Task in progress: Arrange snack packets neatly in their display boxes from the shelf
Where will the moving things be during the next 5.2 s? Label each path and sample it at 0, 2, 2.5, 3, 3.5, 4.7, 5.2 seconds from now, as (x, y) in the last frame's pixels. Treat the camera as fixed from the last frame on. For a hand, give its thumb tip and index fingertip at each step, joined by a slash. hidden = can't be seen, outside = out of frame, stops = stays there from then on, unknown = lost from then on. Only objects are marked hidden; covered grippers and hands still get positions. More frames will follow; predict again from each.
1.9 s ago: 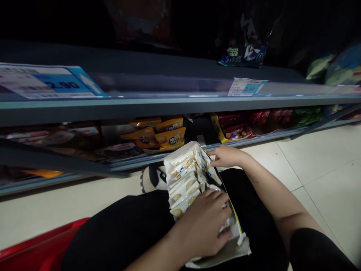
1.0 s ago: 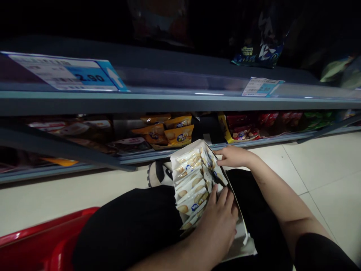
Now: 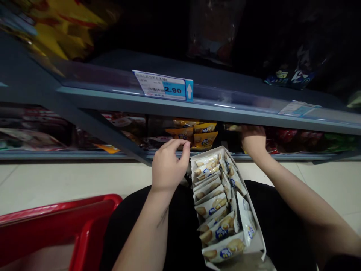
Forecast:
white snack packet with blue logo: (235, 129) (188, 142) (199, 154) (188, 172) (178, 188) (206, 152) (210, 161)
left hand: (191, 143)/(192, 146) (192, 149)/(186, 142) (198, 160)/(190, 151) unknown
right hand: (242, 133)/(240, 129) (232, 167)/(230, 165) (245, 170)/(233, 164) (238, 169)/(232, 156) (214, 156)/(214, 150) (226, 147)/(222, 151) (226, 147)/(222, 151)

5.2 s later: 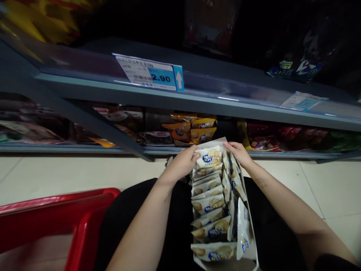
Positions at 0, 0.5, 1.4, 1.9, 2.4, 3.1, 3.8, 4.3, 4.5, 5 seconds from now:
white and yellow display box of snack packets: (222, 209) (222, 209) (224, 211) (220, 200) (219, 206) (222, 202) stops
white snack packet with blue logo: (208, 157) (207, 157) (204, 158) (208, 155) (205, 163) (210, 154) (215, 156) (217, 152) (197, 136) (172, 129)
left hand: (200, 156)/(197, 155) (197, 158)/(191, 154) (200, 176)/(195, 180) (188, 166)/(189, 173) unknown
right hand: (224, 143)/(221, 148) (226, 148)/(226, 142) (245, 166)/(243, 168) (243, 165)/(240, 168) (243, 175)/(241, 179) (238, 166)/(238, 168) (225, 158)/(224, 154) (229, 155)/(226, 152) (222, 166)/(221, 165) (225, 160)/(220, 156)

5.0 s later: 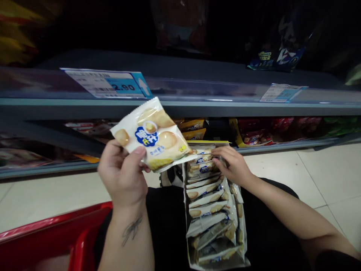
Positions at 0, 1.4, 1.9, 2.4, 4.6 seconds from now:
white snack packet with blue logo: (151, 137) (199, 149) (193, 143) (204, 146) (197, 145)
left hand: (149, 147)/(139, 145) (193, 155)/(186, 149) (188, 148)/(181, 146) (198, 148)/(193, 149) (156, 139)/(164, 149)
right hand: (215, 161)/(210, 158) (230, 150)/(227, 153) (221, 155)/(221, 140) (225, 154)/(221, 139) unknown

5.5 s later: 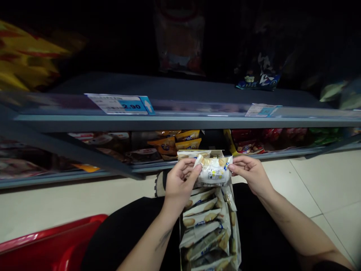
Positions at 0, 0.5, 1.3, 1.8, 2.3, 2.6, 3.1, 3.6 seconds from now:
white snack packet with blue logo: (213, 169) (209, 166) (207, 160) (226, 171) (189, 156) (198, 164) (200, 166) (198, 168)
left hand: (202, 166)/(198, 163) (189, 164)/(184, 167) (195, 175)/(191, 180) (212, 178)/(207, 164) (180, 161)/(174, 164) (192, 167)/(186, 166) (190, 168)/(184, 172) (183, 168)/(179, 167)
right hand: (229, 169)/(230, 164) (232, 165)/(234, 161) (233, 159)/(231, 159) (221, 180)/(217, 165) (217, 170)/(216, 163) (210, 180)/(207, 172) (209, 182)/(205, 176) (208, 186)/(203, 176)

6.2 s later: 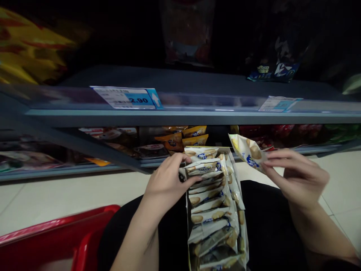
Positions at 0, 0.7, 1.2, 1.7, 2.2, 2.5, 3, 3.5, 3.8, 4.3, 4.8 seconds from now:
white and yellow display box of snack packets: (216, 211) (216, 211) (216, 211) (216, 211) (216, 211) (216, 211) (216, 211) (216, 211) (216, 211) (217, 213) (227, 212)
white snack packet with blue logo: (201, 154) (201, 154) (201, 154) (201, 154) (201, 154) (201, 154) (201, 154) (201, 154) (201, 154) (202, 155) (210, 155)
white snack packet with blue logo: (204, 167) (204, 167) (204, 167) (204, 167) (204, 167) (204, 167) (204, 167) (204, 167) (204, 167) (204, 168) (214, 166)
white snack packet with blue logo: (248, 152) (215, 179) (214, 176) (219, 155) (211, 175) (208, 170) (211, 176) (206, 177) (205, 182) (206, 182) (213, 180)
left hand: (197, 174)/(190, 164) (196, 164)/(196, 172) (187, 163)/(187, 165) (189, 162)/(190, 167) (202, 177)/(202, 171) (193, 169)/(195, 168) (201, 176)/(203, 174) (194, 175)/(194, 176) (176, 163)/(175, 167) (188, 190)/(194, 184) unknown
right hand: (264, 166)/(267, 165) (232, 170)/(234, 166) (232, 182)/(236, 171) (241, 162)/(238, 160) (229, 177)/(225, 165) (221, 176)/(221, 174) (219, 184)/(220, 176) (217, 177)/(216, 180) (237, 164)/(236, 162) (237, 197)/(232, 195) (253, 191)/(246, 196)

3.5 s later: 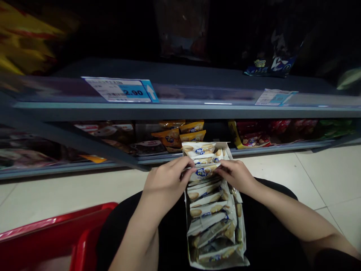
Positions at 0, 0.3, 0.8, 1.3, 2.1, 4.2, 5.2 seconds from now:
white and yellow display box of snack packets: (215, 206) (215, 206) (214, 206) (225, 205) (233, 176) (227, 147) (220, 135)
white snack packet with blue logo: (199, 150) (199, 150) (199, 150) (207, 150) (217, 128) hidden hidden
white snack packet with blue logo: (202, 161) (202, 161) (202, 162) (212, 161) (224, 137) hidden hidden
white snack packet with blue logo: (204, 171) (202, 176) (204, 176) (211, 175) (225, 149) hidden hidden
left hand: (192, 170)/(192, 170) (173, 157)/(172, 162) (186, 185)/(192, 179) unknown
right hand: (215, 171)/(214, 174) (234, 158)/(233, 156) (235, 190)/(229, 188) (250, 184)/(243, 189) (257, 159)/(255, 165) (245, 134)/(242, 137) (233, 116)/(234, 116)

